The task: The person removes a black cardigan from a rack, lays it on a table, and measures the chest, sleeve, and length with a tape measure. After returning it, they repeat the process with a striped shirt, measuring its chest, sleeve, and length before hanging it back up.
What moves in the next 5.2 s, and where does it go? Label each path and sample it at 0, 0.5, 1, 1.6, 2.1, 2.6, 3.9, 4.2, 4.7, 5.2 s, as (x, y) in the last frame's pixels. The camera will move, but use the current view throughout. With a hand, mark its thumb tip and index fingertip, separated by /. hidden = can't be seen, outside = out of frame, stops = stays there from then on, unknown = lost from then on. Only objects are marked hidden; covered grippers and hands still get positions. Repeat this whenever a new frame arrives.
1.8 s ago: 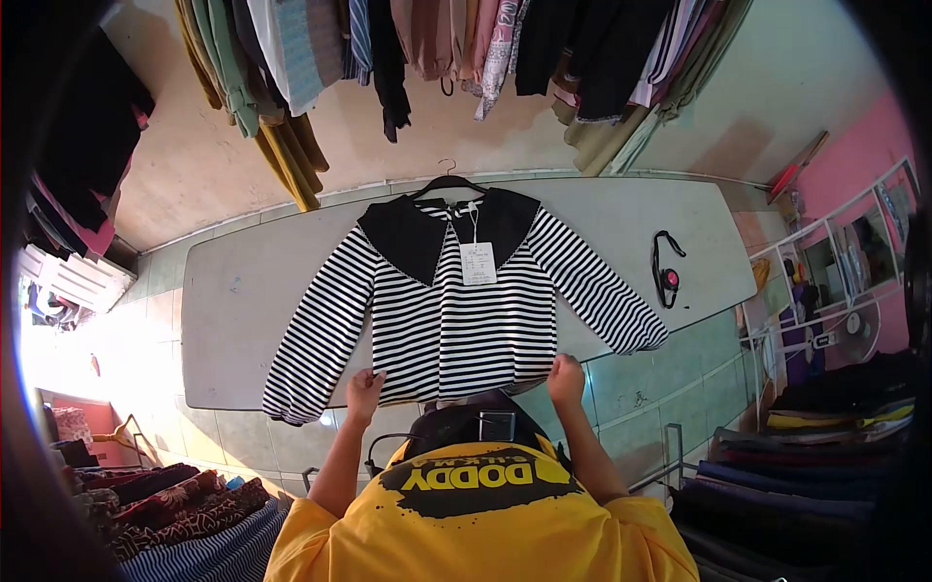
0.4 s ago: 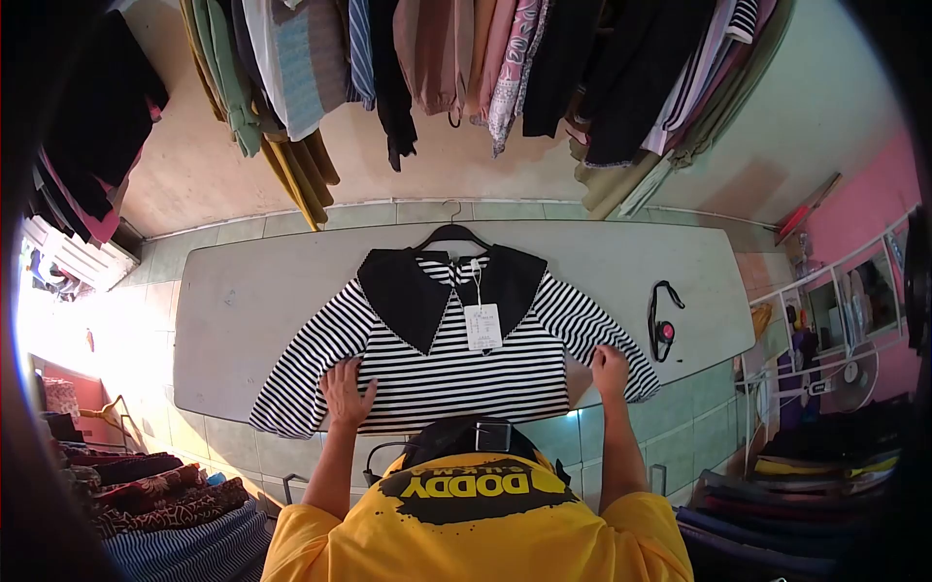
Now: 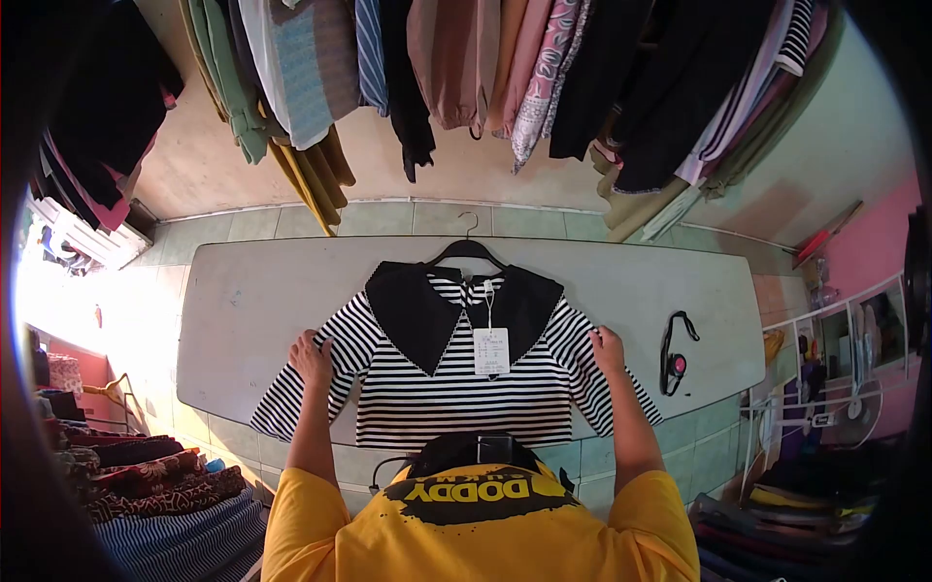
black and red tape measure with strap: (677, 364) (677, 364) (677, 364) (677, 364) (677, 364) (677, 364) (676, 363) (680, 361) (797, 402) (534, 375)
left hand: (322, 340)/(310, 332) (340, 304)/(329, 292) (393, 301)/(393, 280) (385, 293)/(377, 279) (395, 286)/(378, 271) (396, 322)/(382, 290) (404, 416)/(388, 383) (406, 416)/(389, 383) (405, 413)/(388, 382) (401, 393)/(383, 364)
right hand: (591, 332)/(598, 331) (577, 284)/(581, 283) (531, 292)/(530, 273) (543, 281)/(545, 265) (527, 284)/(534, 260) (509, 326)/(533, 293) (668, 368)/(684, 357) (674, 359)/(690, 351) (807, 401)/(805, 384) (535, 367)/(526, 369)

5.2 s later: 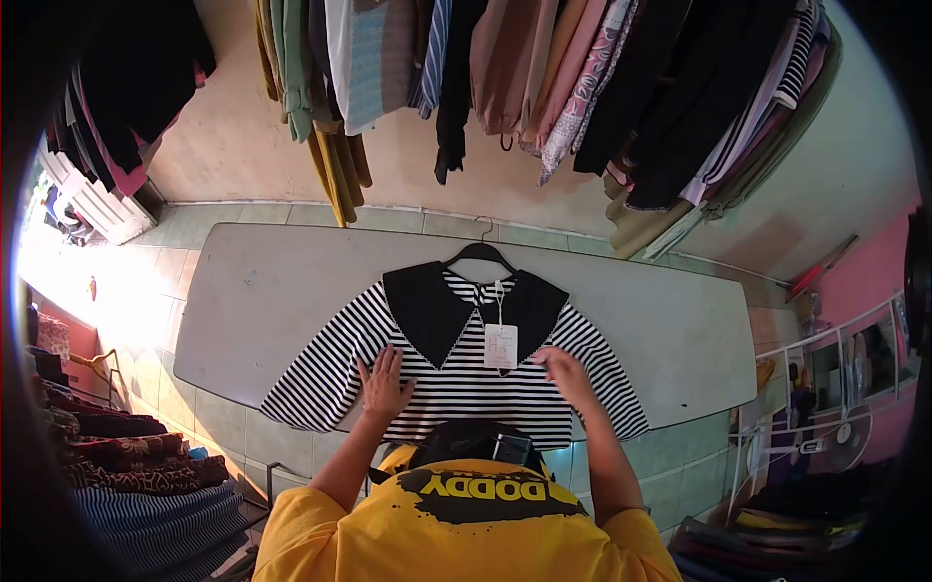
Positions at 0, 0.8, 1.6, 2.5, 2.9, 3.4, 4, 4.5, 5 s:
black-collared striped shirt on hanger: (472, 372) (472, 372) (472, 372) (472, 372) (472, 372) (472, 372) (471, 390) (522, 376) (507, 382)
black and red tape measure with strap: (549, 364) (515, 321) (584, 293) (583, 295) (598, 306) (756, 466) (649, 446) (704, 368) (692, 395)
left hand: (414, 381)/(398, 352) (412, 305)/(411, 305) (381, 276)/(377, 279) (381, 276)/(376, 278) (377, 272)/(376, 275) (449, 326)/(440, 291) (548, 333)/(556, 306) (557, 321)/(562, 294) (561, 316)/(560, 285)
right hand: (550, 358)/(541, 359) (508, 327)/(507, 323) (577, 297)/(576, 297) (574, 300)/(574, 301) (589, 302)/(602, 286) (758, 451)/(758, 444) (639, 439)/(643, 437) (699, 365)/(704, 355) (682, 398)/(690, 384)

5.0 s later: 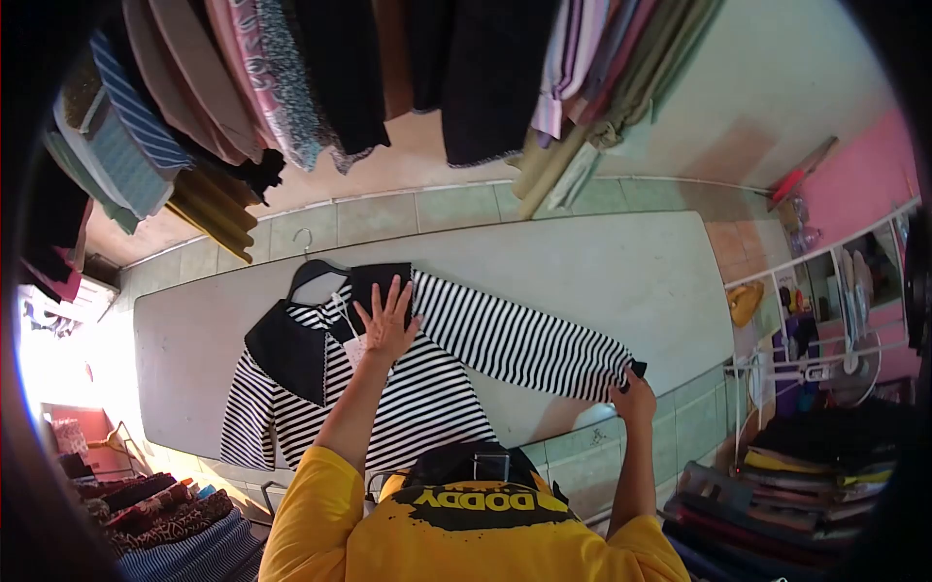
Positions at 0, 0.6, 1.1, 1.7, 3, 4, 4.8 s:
black-collared striped shirt on hanger: (382, 399) (367, 397) (367, 397) (367, 397) (367, 383) stops
black and red tape measure with strap: (625, 384) (425, 304) (431, 268) (428, 268) (419, 290) (435, 311) (475, 375)
left hand: (418, 319)/(408, 283) (408, 312)/(408, 311) (353, 273)/(347, 274) (352, 274)/(347, 274) (375, 282)/(389, 266) (391, 269)/(388, 266) (392, 270)/(388, 266)
right hand: (612, 388)/(624, 368) (409, 307)/(422, 307) (421, 270)/(429, 268) (420, 271)/(427, 269) (408, 284)/(408, 288) (425, 304)/(431, 309) (464, 368)/(471, 368)

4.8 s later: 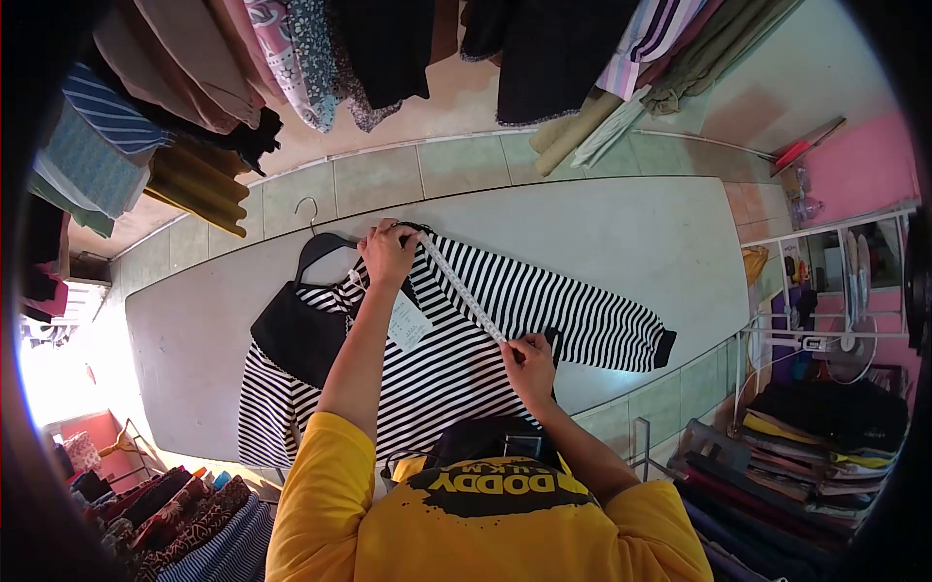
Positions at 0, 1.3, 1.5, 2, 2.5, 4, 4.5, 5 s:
black-collared striped shirt on hanger: (396, 374) (406, 377) (415, 378) (414, 385) (416, 389) (406, 377) stops
black and red tape measure with strap: (517, 354) (773, 416) (714, 388) (680, 344) (683, 342) (493, 290) (538, 287) (688, 318)
left hand: (417, 239)/(413, 235) (422, 349)/(419, 330) (417, 341)/(418, 334) (475, 411)/(480, 371) (477, 345)/(476, 311) (472, 300)/(474, 295) (420, 249)/(404, 250) (417, 248)/(399, 240)
right hand: (505, 345)/(511, 345) (790, 399)/(789, 382) (711, 372)/(713, 368) (672, 335)/(678, 336) (673, 332)/(686, 329) (477, 294)/(491, 291) (532, 291)/(537, 286) (669, 318)/(671, 315)

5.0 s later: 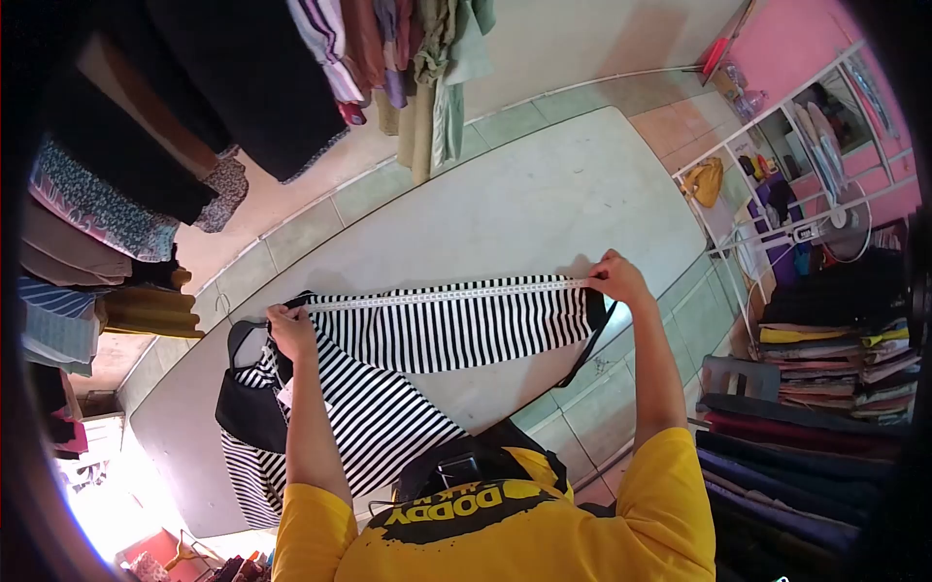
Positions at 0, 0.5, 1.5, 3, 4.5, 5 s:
black and red tape measure with strap: (601, 278) (620, 276) (618, 276) (556, 366) (494, 353) (504, 357)
left hand: (300, 309)/(282, 309) (299, 308)/(282, 309) (298, 311)/(295, 312) (438, 376)/(418, 328) (450, 359)/(431, 334) (472, 304)/(470, 303)
right hand: (586, 284)/(590, 278) (607, 280)/(608, 277) (606, 280)/(609, 276) (536, 366)/(549, 337) (483, 359)/(481, 336) (496, 356)/(493, 336)

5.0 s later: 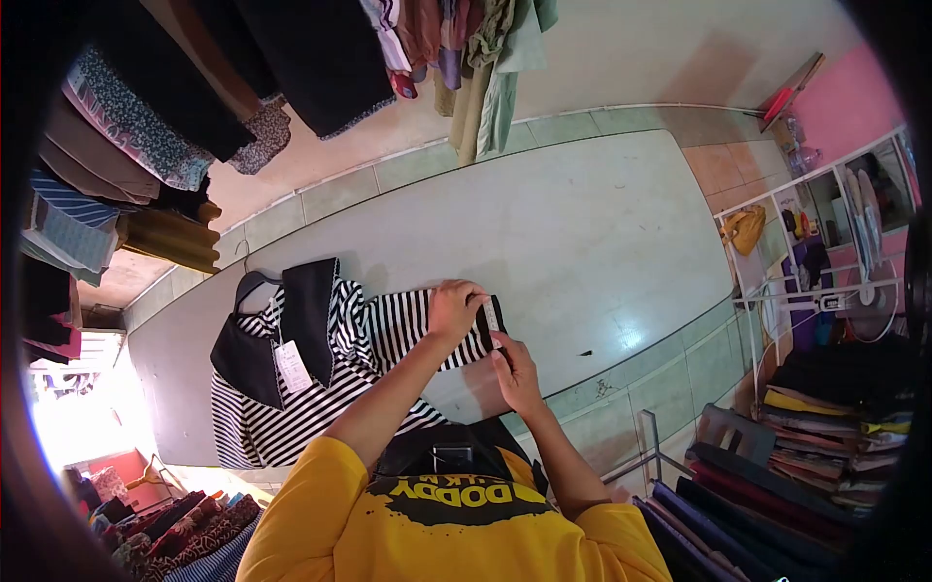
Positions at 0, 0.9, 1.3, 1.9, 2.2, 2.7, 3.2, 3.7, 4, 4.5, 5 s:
black-collared striped shirt on hanger: (316, 402) (316, 402) (316, 402) (316, 402) (316, 402) (311, 397) (327, 391) (313, 398) (310, 395) (290, 356) (311, 343)
black and red tape measure with strap: (504, 356) (518, 371) (525, 369) (523, 367) (500, 361) (484, 354) (595, 309) (424, 361) (403, 356) (387, 328) (394, 430)
left hand: (484, 296)/(482, 294) (487, 297)/(484, 295) (487, 282)/(479, 283) (288, 402)/(272, 393) (285, 417)/(260, 412) unknown
right hand: (496, 353)/(498, 333) (509, 369)/(511, 351) (509, 368)/(539, 327) (514, 365)/(521, 344) (490, 361)/(499, 331) (478, 354)/(484, 337) (579, 308)/(596, 287) (424, 362)/(419, 342) (398, 365)/(396, 351) (385, 338)/(385, 324) (393, 432)/(387, 417)

